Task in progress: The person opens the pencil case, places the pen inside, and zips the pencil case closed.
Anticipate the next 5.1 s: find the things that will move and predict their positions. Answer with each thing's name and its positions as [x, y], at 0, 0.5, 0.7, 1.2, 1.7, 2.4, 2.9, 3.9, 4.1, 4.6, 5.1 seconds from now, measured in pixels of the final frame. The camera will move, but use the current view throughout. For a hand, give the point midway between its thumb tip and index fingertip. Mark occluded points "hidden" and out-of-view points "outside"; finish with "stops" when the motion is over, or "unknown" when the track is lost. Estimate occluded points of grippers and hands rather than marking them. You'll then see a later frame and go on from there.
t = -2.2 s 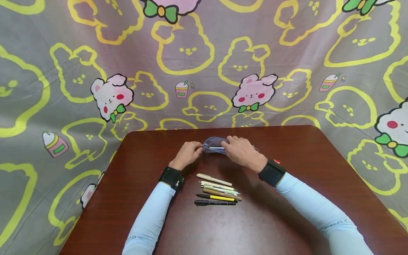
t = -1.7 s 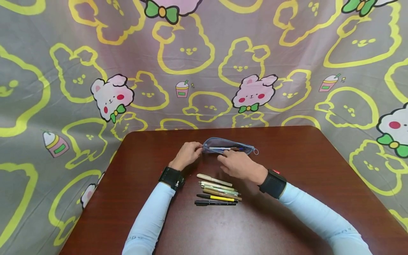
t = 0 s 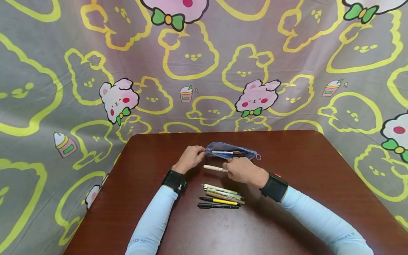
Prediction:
beige pen: [219, 169] [222, 157] [224, 157] [225, 154] stops
white click pen: [220, 189] [220, 189] [220, 189] [220, 189] [220, 189] [220, 189] [220, 189] [218, 183] [218, 178] [221, 165] [223, 155]
right hand: [229, 173] [233, 160] [235, 159] [234, 151] [233, 154] [224, 170] [223, 188] [224, 187] [225, 183] [226, 171] [230, 160]

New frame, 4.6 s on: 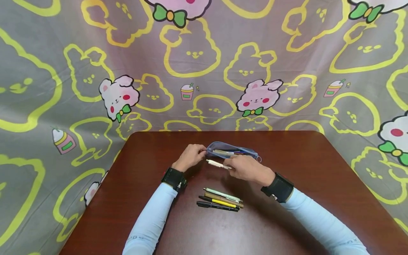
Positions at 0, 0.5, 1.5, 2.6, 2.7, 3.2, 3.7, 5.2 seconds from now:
white click pen: [221, 165] [223, 155] [227, 154] [233, 154] stops
pale green pen: [222, 194] [222, 194] [222, 194] [222, 194] [222, 194] [219, 193] [218, 192] [224, 155]
right hand: [226, 170] [230, 159] [232, 150] [226, 187] [225, 190] [223, 196] [223, 196] [233, 159]

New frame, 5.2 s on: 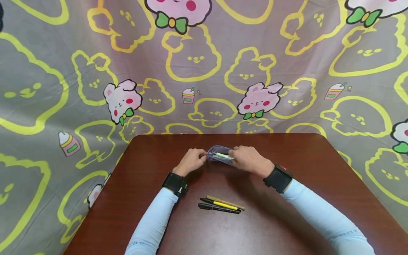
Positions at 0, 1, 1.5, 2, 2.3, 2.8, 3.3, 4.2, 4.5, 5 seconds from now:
tan brown pen: [225, 203] [225, 203] [225, 203] [225, 203] [225, 203] [216, 198] [216, 199] [220, 164] [221, 156] [223, 155]
right hand: [235, 161] [236, 156] [233, 168] [227, 191] [223, 200] [220, 202] [220, 202] [227, 168] [227, 160] [230, 153]

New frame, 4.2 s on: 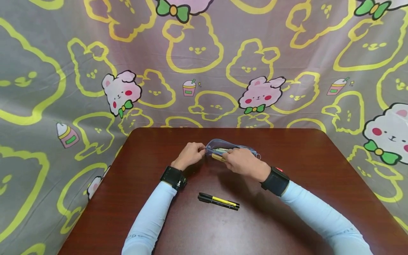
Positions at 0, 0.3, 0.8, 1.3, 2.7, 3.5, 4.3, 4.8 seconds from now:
tan brown pen: [221, 159] [221, 151] [224, 150] [230, 154] stops
yellow and black pen: [219, 200] [219, 200] [219, 200] [219, 200] [219, 200] [217, 200] [220, 189] [225, 170]
right hand: [227, 163] [227, 155] [231, 148] [235, 148] [222, 197] [220, 203] [223, 192] [229, 172]

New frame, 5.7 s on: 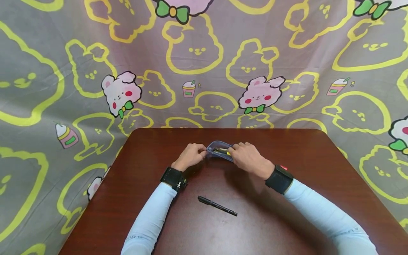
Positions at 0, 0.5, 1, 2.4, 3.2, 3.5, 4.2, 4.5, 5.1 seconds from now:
black marker pen: [217, 206] [217, 206] [217, 206] [210, 202] [214, 189] [218, 176] [223, 149] [222, 151] [231, 151]
right hand: [232, 154] [235, 150] [238, 150] [215, 207] [221, 194] [225, 180] [230, 154] [227, 151] [238, 141]

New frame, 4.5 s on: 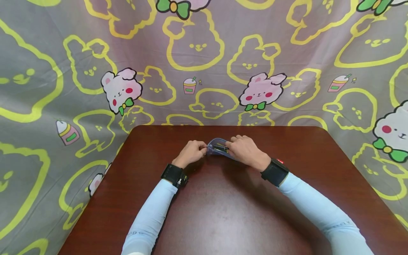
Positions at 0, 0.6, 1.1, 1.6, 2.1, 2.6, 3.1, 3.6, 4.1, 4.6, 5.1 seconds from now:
translucent blue zip pencil case: [224, 149] [231, 151] [231, 151] [231, 151] [230, 152] [228, 150] [228, 149] [237, 150] [227, 147] [225, 147] [222, 149]
black marker pen: [223, 148] [232, 149] [232, 149] [232, 149] [232, 149] [232, 149] hidden hidden hidden hidden hidden
left hand: [208, 149] [207, 149] [208, 149] [207, 149] [206, 149] [205, 149] [203, 138] [237, 145] [253, 159] [251, 157] [245, 159]
right hand: [229, 149] [239, 139] [245, 141] [260, 148] [252, 155] [252, 152] [253, 152] [252, 152] [252, 152] [251, 154] [252, 156]

